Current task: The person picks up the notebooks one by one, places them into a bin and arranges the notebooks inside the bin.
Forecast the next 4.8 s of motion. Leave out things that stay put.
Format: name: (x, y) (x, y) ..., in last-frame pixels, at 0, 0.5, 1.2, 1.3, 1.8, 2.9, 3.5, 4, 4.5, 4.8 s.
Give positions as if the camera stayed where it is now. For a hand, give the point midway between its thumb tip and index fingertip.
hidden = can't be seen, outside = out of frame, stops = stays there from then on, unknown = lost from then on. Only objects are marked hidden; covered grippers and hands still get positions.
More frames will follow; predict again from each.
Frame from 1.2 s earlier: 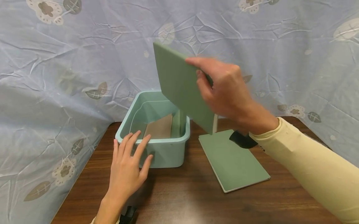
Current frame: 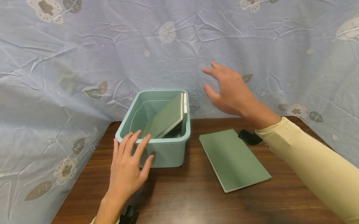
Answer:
right hand: (197, 80) (195, 90) (196, 116) (197, 119) (199, 129) (201, 160) (202, 163) (207, 172) stops

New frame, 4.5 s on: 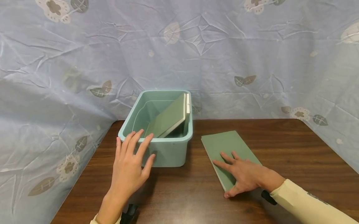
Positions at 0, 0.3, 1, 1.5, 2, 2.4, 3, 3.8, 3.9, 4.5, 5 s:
green notebook: (236, 161) (236, 160) (236, 156) (236, 154) (236, 153) (236, 152) (233, 136) (228, 115) (227, 112) (222, 101) (214, 93)
right hand: (211, 174) (210, 173) (215, 165) (217, 162) (218, 161) (218, 159) (226, 140) (232, 118) (232, 116) (230, 103) (224, 95)

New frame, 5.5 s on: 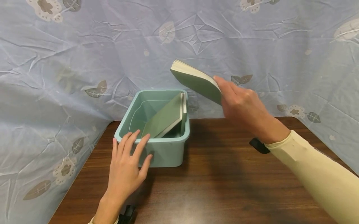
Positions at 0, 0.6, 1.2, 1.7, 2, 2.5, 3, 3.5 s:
green notebook: (203, 86) (195, 85) (183, 95) (191, 98) (187, 101) (165, 118) stops
right hand: (213, 87) (206, 86) (193, 99) (196, 107) (195, 107) (187, 107) (187, 112) (196, 120)

